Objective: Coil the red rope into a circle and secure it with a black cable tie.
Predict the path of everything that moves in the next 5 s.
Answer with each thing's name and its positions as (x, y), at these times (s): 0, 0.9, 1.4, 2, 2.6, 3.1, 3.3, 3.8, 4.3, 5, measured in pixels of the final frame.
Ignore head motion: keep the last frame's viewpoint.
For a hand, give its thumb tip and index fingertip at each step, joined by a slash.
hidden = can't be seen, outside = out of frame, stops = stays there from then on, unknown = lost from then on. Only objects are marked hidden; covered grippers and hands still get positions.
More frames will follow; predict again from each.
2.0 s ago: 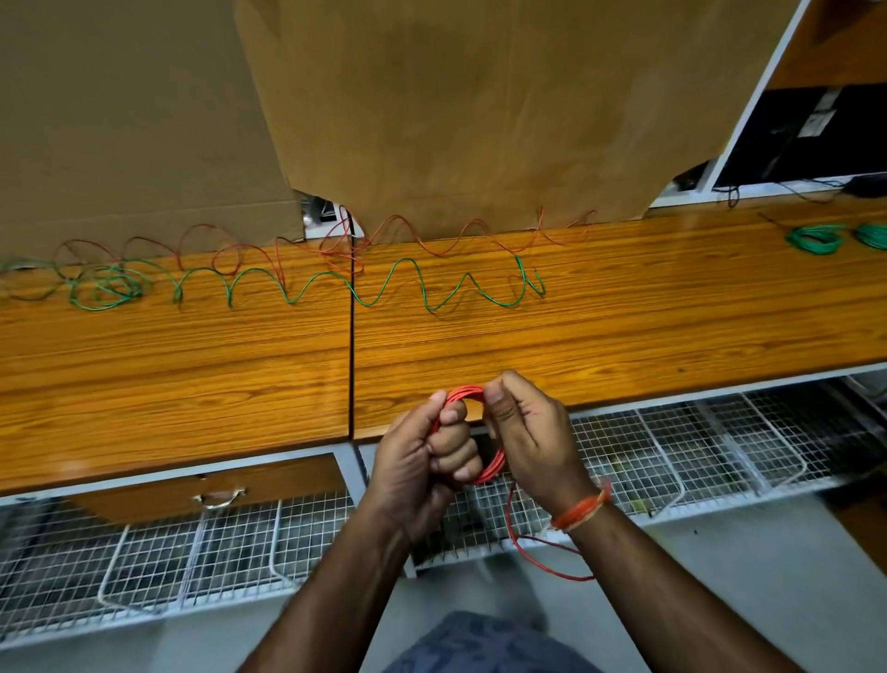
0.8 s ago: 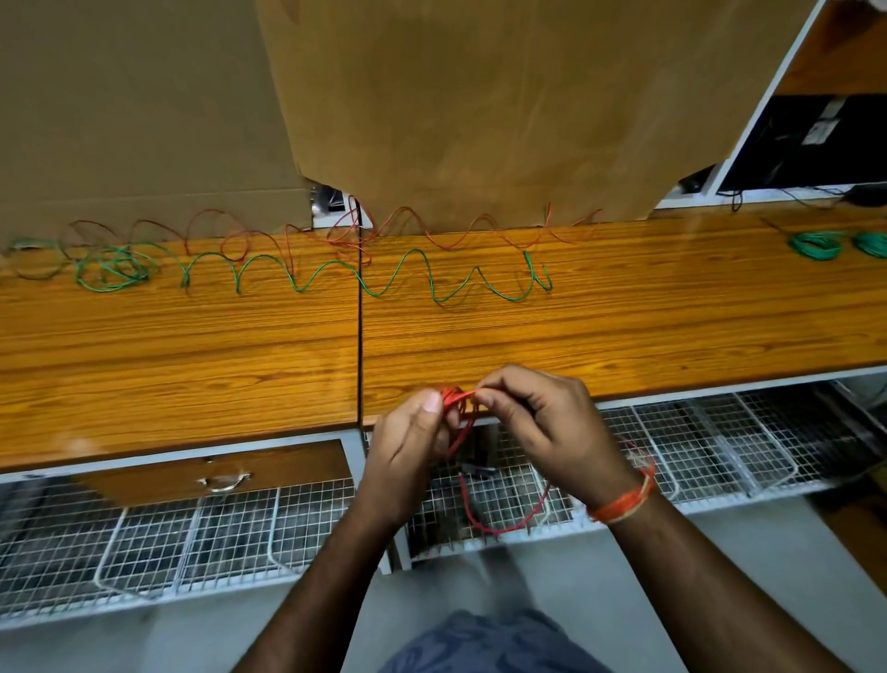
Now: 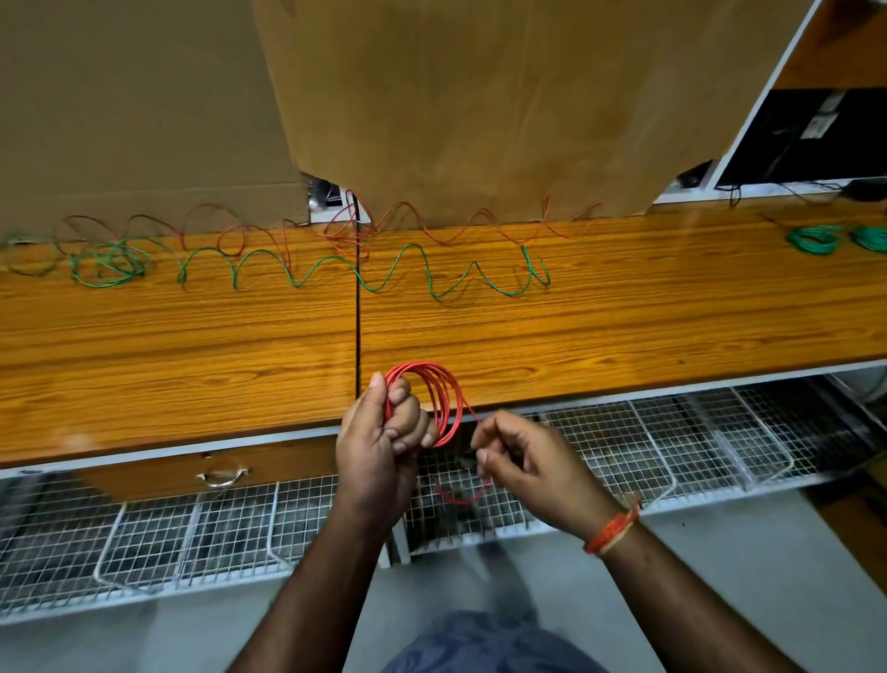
red rope: (432, 400) (418, 404) (442, 410) (467, 421) (459, 418) (490, 415) (526, 405) (703, 389) (863, 386) outside
left hand: (382, 373)/(404, 395) (403, 384)/(424, 407) (428, 389)/(465, 395) (441, 387)/(454, 423) (440, 377)/(439, 416) (458, 359)/(475, 402) (502, 352)/(505, 391) (678, 349)/(686, 373) (863, 332)/(839, 363) outside
right hand: (481, 454)/(472, 452) (436, 469)/(435, 458) (454, 410)/(437, 385) (475, 386)/(464, 380) (470, 409)/(463, 384) (506, 384)/(494, 365) (550, 364)/(536, 356) (743, 345)/(711, 346) outside/(861, 362) outside

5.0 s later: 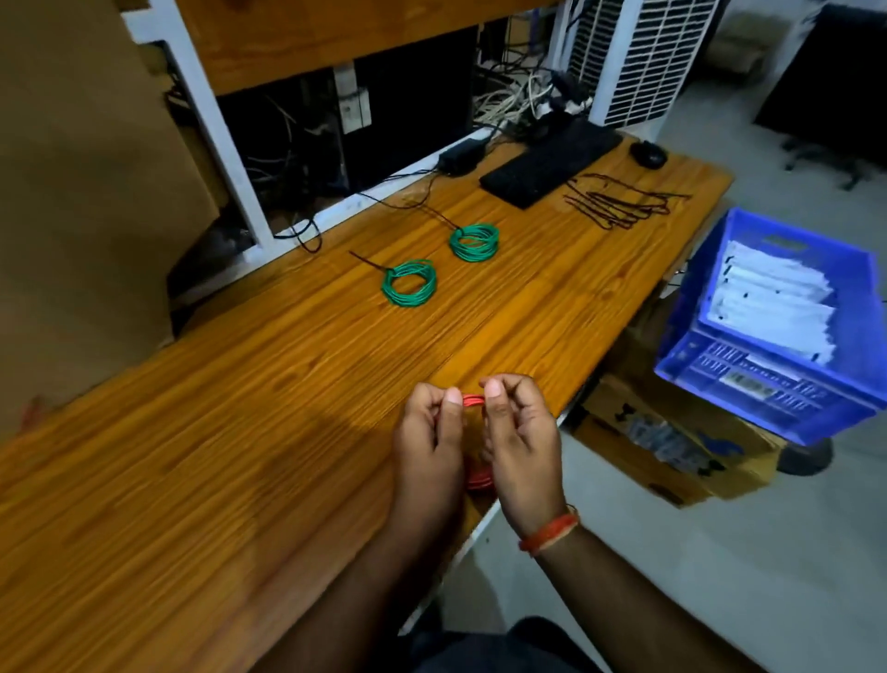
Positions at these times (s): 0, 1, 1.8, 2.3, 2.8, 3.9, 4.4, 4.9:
red rope: (475, 437) (568, 276) (564, 277) (564, 276) (563, 277) (551, 281) (558, 277) (552, 282)
black cable tie: hidden (594, 207) (554, 230) (573, 222) (569, 229) (564, 244) (551, 257) (547, 252)
left hand: (455, 388)/(456, 417) (549, 248)/(547, 263) (538, 249)/(540, 263) (541, 245)/(537, 262) (540, 246)/(537, 264) (527, 255)/(533, 264) (538, 242)/(532, 258) (531, 260)/(546, 262)
right hand: (490, 381)/(478, 388) (595, 231)/(596, 228) (580, 233)/(566, 226) (568, 234)/(569, 237) (577, 237)/(572, 233) (586, 256)/(575, 253) (566, 265)/(551, 254) (561, 271)/(563, 274)

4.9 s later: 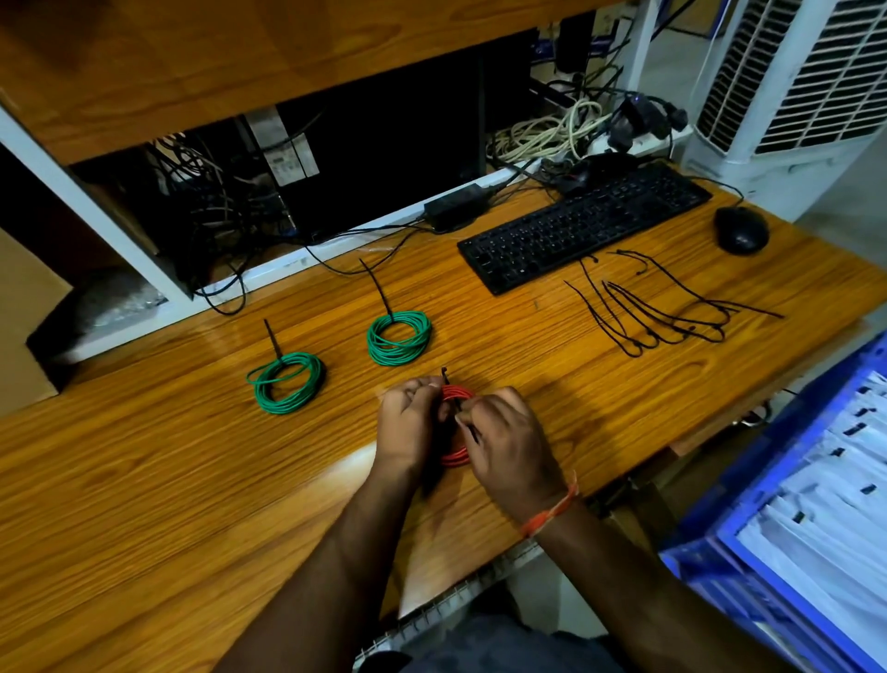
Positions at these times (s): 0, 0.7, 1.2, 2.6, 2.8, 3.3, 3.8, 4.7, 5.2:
red rope: (452, 427) (459, 432) (466, 435) (469, 434) (471, 434) (474, 436) (481, 439) (479, 445) (471, 427)
black cable tie: (448, 387) (448, 388) (471, 361) (460, 372) (461, 373) (461, 373) (469, 381) (472, 378) (457, 353)
left hand: (439, 386)/(445, 400) (444, 382)/(451, 391) (455, 379)/(456, 404) (456, 377)/(458, 404) (459, 378)/(463, 399) (462, 378)/(466, 390) (466, 390)/(475, 404) (466, 395)/(471, 400) (458, 380)/(462, 405)
right hand: (464, 416)/(467, 422) (466, 400)/(464, 396) (477, 366)/(473, 351) (472, 370)/(468, 367) (470, 368)/(471, 371) (467, 375)/(467, 371) (466, 362)/(475, 382) (473, 352)/(475, 360) (459, 304)/(455, 315)

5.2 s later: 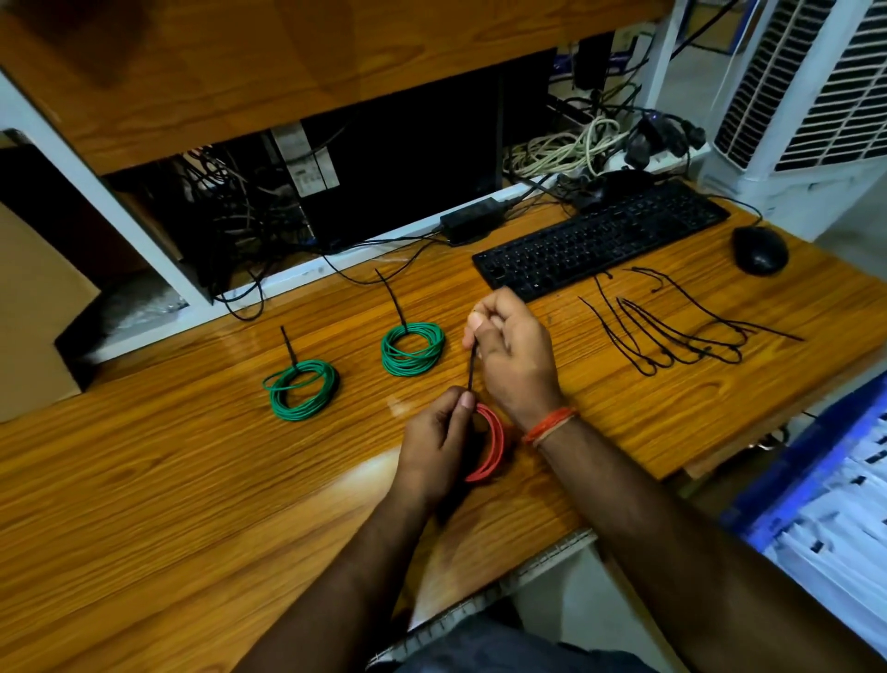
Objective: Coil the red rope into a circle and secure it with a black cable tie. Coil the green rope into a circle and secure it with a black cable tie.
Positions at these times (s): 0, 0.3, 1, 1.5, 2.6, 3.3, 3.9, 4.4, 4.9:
red rope: (482, 443) (448, 445) (234, 409) (201, 424) (145, 465) hidden hidden hidden hidden
black cable tie: (471, 368) (436, 371) (213, 361) (179, 384) (118, 426) hidden hidden hidden hidden
left hand: (470, 394)/(473, 419) (433, 400)/(435, 427) (227, 379)/(234, 396) (235, 422)/(219, 403) outside outside outside outside outside
right hand: (474, 319)/(469, 329) (442, 328)/(438, 340) (287, 417)/(283, 419) (296, 425)/(297, 406) outside outside outside outside outside

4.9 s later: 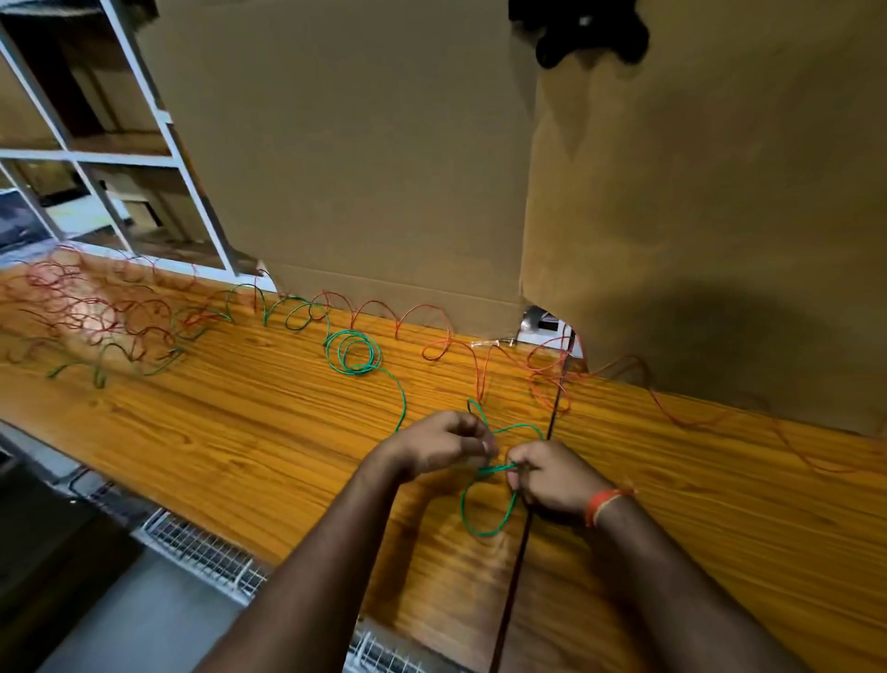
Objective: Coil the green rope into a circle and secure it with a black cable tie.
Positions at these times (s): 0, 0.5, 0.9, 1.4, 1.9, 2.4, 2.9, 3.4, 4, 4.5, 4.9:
green rope: (416, 423) (387, 404) (380, 429) (386, 422) (383, 501) (491, 582) outside outside (622, 539) (527, 597) (616, 613)
left hand: (483, 454)/(491, 455) (352, 368)/(347, 394) (393, 378)/(380, 353) (385, 415)/(380, 401) (422, 531)/(418, 520) outside (484, 592)/(490, 560) (551, 641)/(584, 598) (556, 624)/(568, 670) (498, 567)/(550, 588) outside
right hand: (528, 481)/(516, 491) (521, 497)/(517, 507) (500, 492)/(507, 496) (508, 510)/(516, 517) (589, 633)/(611, 655) outside outside outside outside outside outside

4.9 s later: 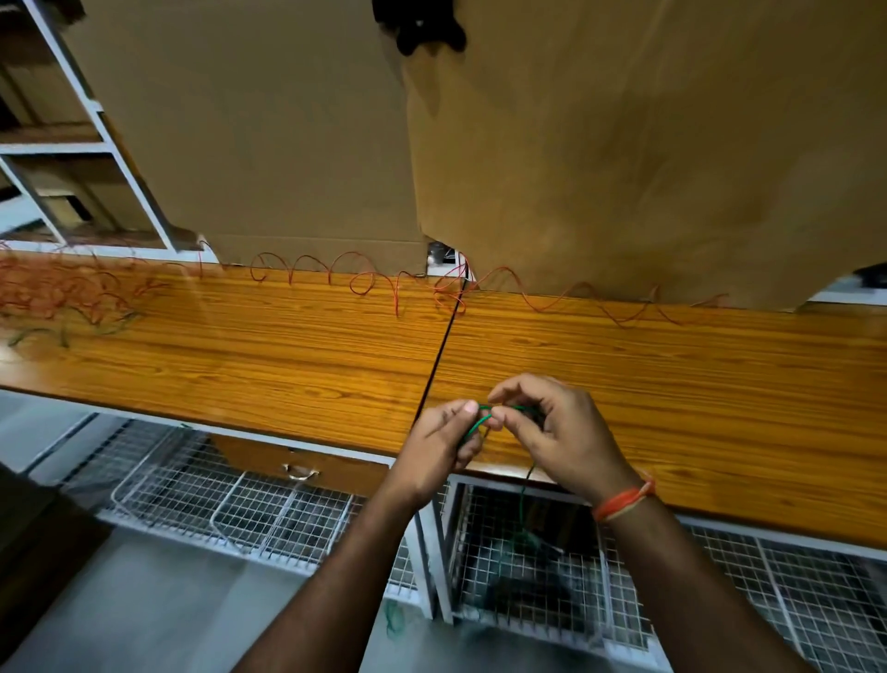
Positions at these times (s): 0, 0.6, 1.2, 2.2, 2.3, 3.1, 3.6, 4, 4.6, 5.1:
green rope: (491, 419) (487, 440) (436, 424) (471, 445) (470, 446) (469, 475) (450, 460) (428, 425) (395, 418) (431, 426)
left hand: (474, 400)/(494, 429) (467, 407)/(477, 424) (395, 386)/(409, 383) (446, 408)/(456, 433) (448, 409)/(459, 432) (446, 444)/(451, 453) (424, 434)/(414, 439) (396, 400)/(396, 405) (395, 386)/(410, 401) (422, 392)/(429, 423)
right hand: (497, 411)/(492, 401) (489, 406)/(488, 424) (506, 467)/(505, 470) (474, 413)/(474, 439) (472, 411)/(471, 439) (475, 423)/(487, 471) (476, 463)/(475, 456) (484, 464)/(483, 468) (412, 425)/(406, 417) (432, 379)/(435, 368)

